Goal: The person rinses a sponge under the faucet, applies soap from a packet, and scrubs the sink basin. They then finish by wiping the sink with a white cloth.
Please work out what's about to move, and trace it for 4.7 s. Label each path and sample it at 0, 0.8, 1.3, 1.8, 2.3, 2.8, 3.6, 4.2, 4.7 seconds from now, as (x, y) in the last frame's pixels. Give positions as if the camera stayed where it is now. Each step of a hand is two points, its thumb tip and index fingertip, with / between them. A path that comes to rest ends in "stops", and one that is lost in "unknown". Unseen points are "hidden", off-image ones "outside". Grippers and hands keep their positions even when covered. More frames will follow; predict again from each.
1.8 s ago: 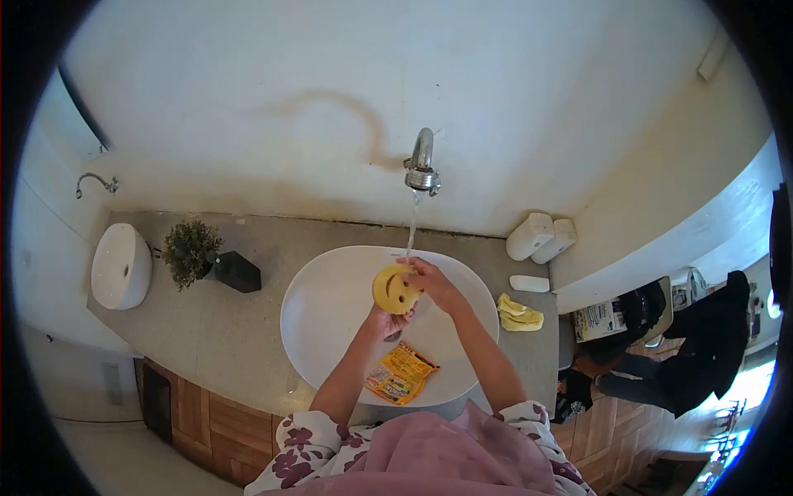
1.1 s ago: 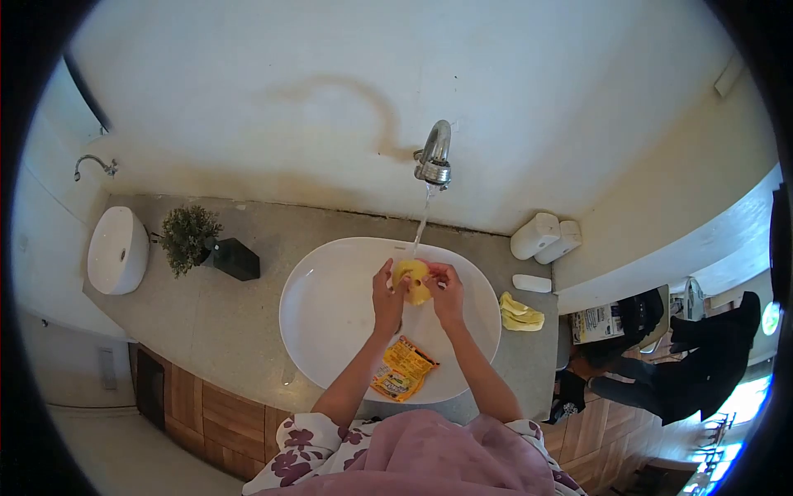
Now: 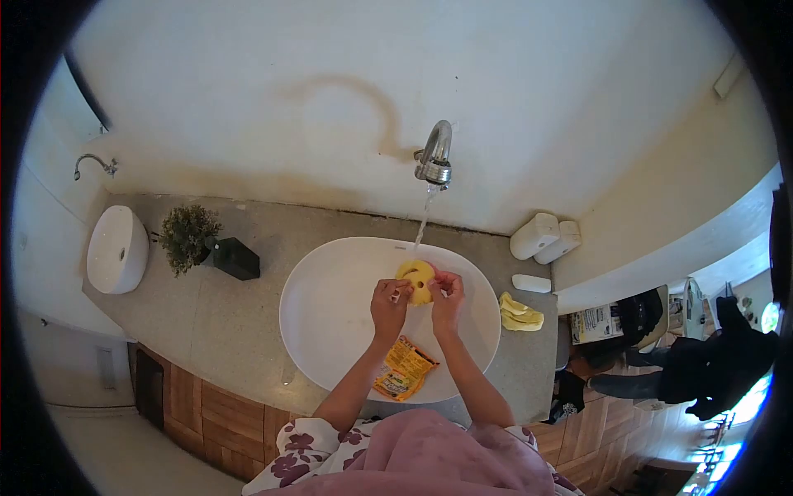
yellow and pink smiley sponge: (416, 281) (418, 283) (416, 283) (440, 297) (418, 314) (351, 318) (354, 330) (366, 336) (380, 342)
orange soap packet: (403, 368) (403, 368) (403, 368) (403, 368) (403, 368) (398, 369) (451, 348) (535, 337) (529, 324)
left hand: (411, 290)/(406, 284) (388, 286)/(384, 286) (407, 284)/(405, 284) (423, 264)/(417, 268) (408, 295)/(406, 294) (350, 308)/(338, 303) (352, 321)/(340, 313) (364, 327)/(351, 320) (374, 332)/(365, 327)
right hand: (430, 280)/(437, 276) (433, 280)/(439, 274) (429, 280)/(436, 276) (454, 291)/(463, 283) (436, 306)/(441, 297) (398, 408)/(396, 395) (464, 355)/(468, 351) (555, 329)/(553, 327) (556, 309)/(562, 303)

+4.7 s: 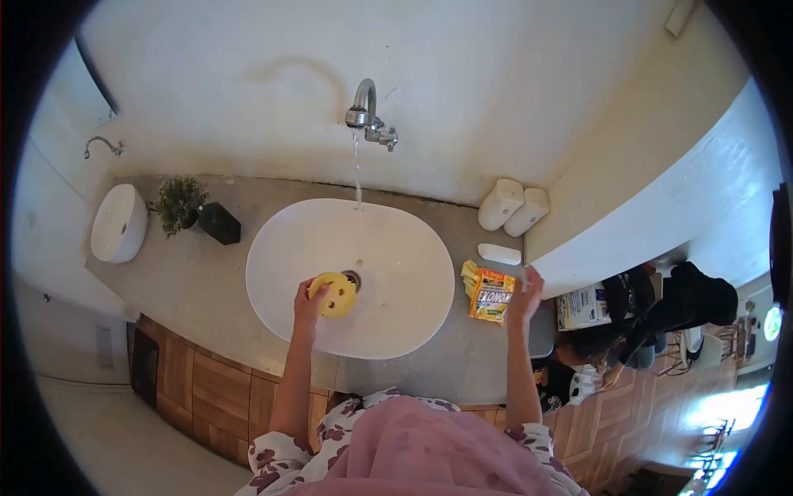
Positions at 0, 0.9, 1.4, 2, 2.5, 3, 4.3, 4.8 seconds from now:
yellow and pink smiley sponge: (332, 294) (316, 289) (308, 283) (310, 269) (338, 219) (286, 313) (290, 304) (339, 215)
left hand: (325, 283)/(320, 280) (306, 273)/(303, 275) (301, 265)/(299, 266) (301, 252)/(299, 243) (260, 251)/(256, 236) (254, 252)/(257, 240) stops
right hand: (518, 275)/(526, 269) (391, 155)/(404, 138) (392, 147)/(401, 135) (322, 251)/(311, 248) (326, 225)/(349, 209) (285, 323)/(285, 300) (289, 309)/(285, 298) (338, 227)/(332, 212)

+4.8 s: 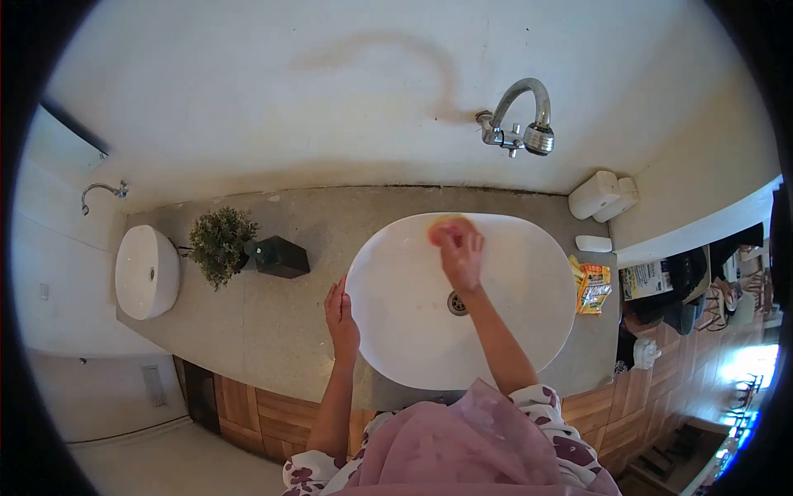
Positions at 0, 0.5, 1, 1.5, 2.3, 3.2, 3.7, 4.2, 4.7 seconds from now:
yellow and pink smiley sponge: (447, 232) (412, 224) (374, 346) (447, 366) (444, 365) (460, 235) (410, 346) (382, 344) (446, 374)
left hand: (345, 294)/(345, 279) (344, 294)/(343, 280) (335, 299)/(324, 282) (353, 296)/(343, 282) (361, 302)/(341, 285) (362, 301)/(348, 288) (356, 294)/(346, 284) (354, 292)/(345, 284) (342, 291)/(345, 285)
right hand: (447, 245)/(440, 231) (403, 233)/(406, 216) (373, 346)/(366, 326) (445, 370)/(434, 359) (446, 372)/(439, 359) (463, 242)/(456, 231) (412, 349)/(408, 341) (381, 342)/(382, 338) (437, 376)/(444, 371)

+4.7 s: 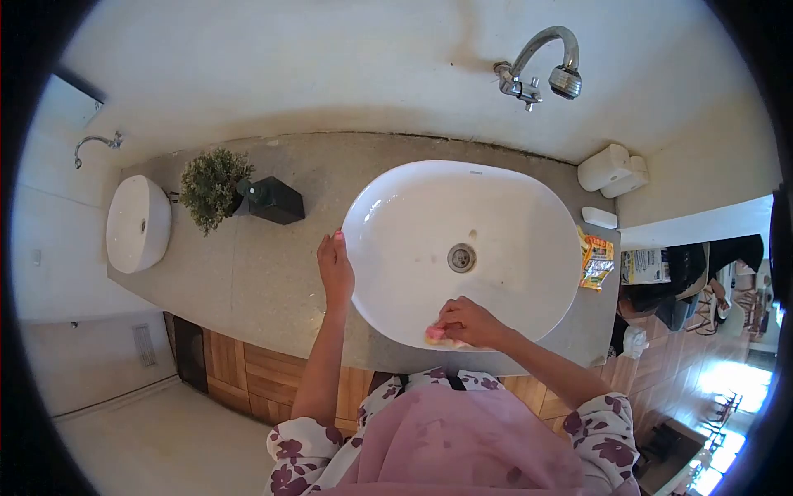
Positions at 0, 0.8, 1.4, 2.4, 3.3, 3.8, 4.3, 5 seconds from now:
yellow and pink smiley sponge: (442, 334) (418, 173) (368, 249) (427, 211) (399, 213) (465, 335) (397, 229) (427, 277)
left hand: (338, 236)/(341, 231) (351, 246)/(342, 224) (337, 232)/(336, 220) (351, 236)/(339, 230) stops
right hand: (433, 335)/(440, 329) (417, 169)/(425, 162) (366, 248)/(370, 243) (427, 215)/(426, 213) (401, 216)/(398, 215) (455, 337)/(460, 330) (397, 233)/(396, 231) (428, 276)/(429, 272)

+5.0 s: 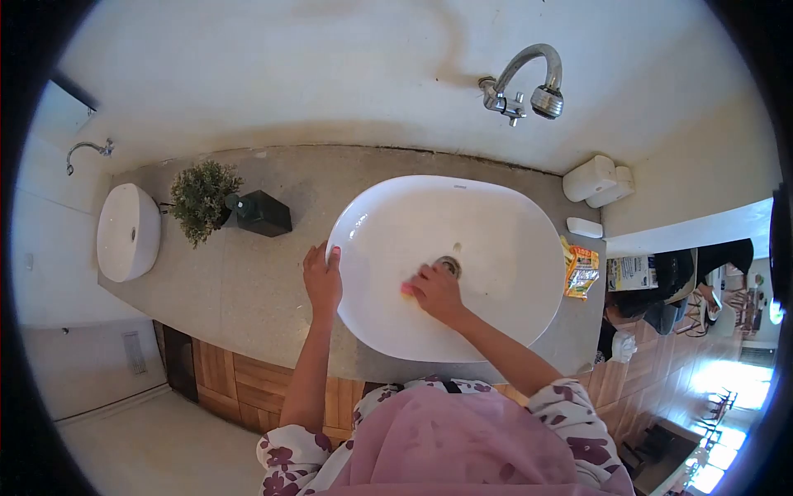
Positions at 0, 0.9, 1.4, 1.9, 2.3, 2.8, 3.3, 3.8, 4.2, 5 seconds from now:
yellow and pink smiley sponge: (411, 290) (397, 299) (421, 225) (444, 176) (345, 210) (381, 335) (410, 311) (396, 297) (417, 316) (447, 342)
left hand: (336, 249)/(328, 243) (335, 250)/(330, 244) (337, 249)/(333, 246) (337, 248)/(332, 244) (320, 247)/(323, 235) (337, 249)/(317, 235) unknown
right hand: (412, 289)/(414, 285) (396, 301)/(398, 294) (419, 223)/(422, 217) (442, 178)/(444, 172) (345, 216)/(339, 208) (377, 331)/(375, 323) (406, 310)/(411, 304) (395, 295)/(398, 290) (414, 314)/(416, 309) (436, 342)/(445, 337)

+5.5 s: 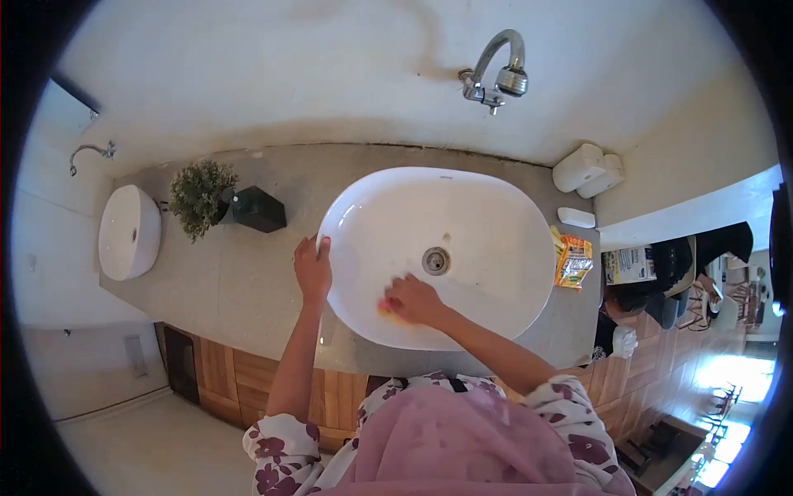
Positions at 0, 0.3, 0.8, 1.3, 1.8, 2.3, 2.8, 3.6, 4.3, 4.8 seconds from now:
yellow and pink smiley sponge: (389, 308) (441, 318) (383, 224) (468, 194) (348, 247) (420, 323) (397, 264) (389, 277) (358, 232) (381, 324)
right hand: (388, 308)/(392, 303) (440, 320)/(442, 312) (385, 226)/(382, 226) (471, 188)/(473, 180) (345, 246)/(347, 243) (417, 324)/(421, 318) (397, 262)/(399, 259) (389, 274)/(394, 272) (360, 234)/(364, 230) (378, 323)/(384, 319)

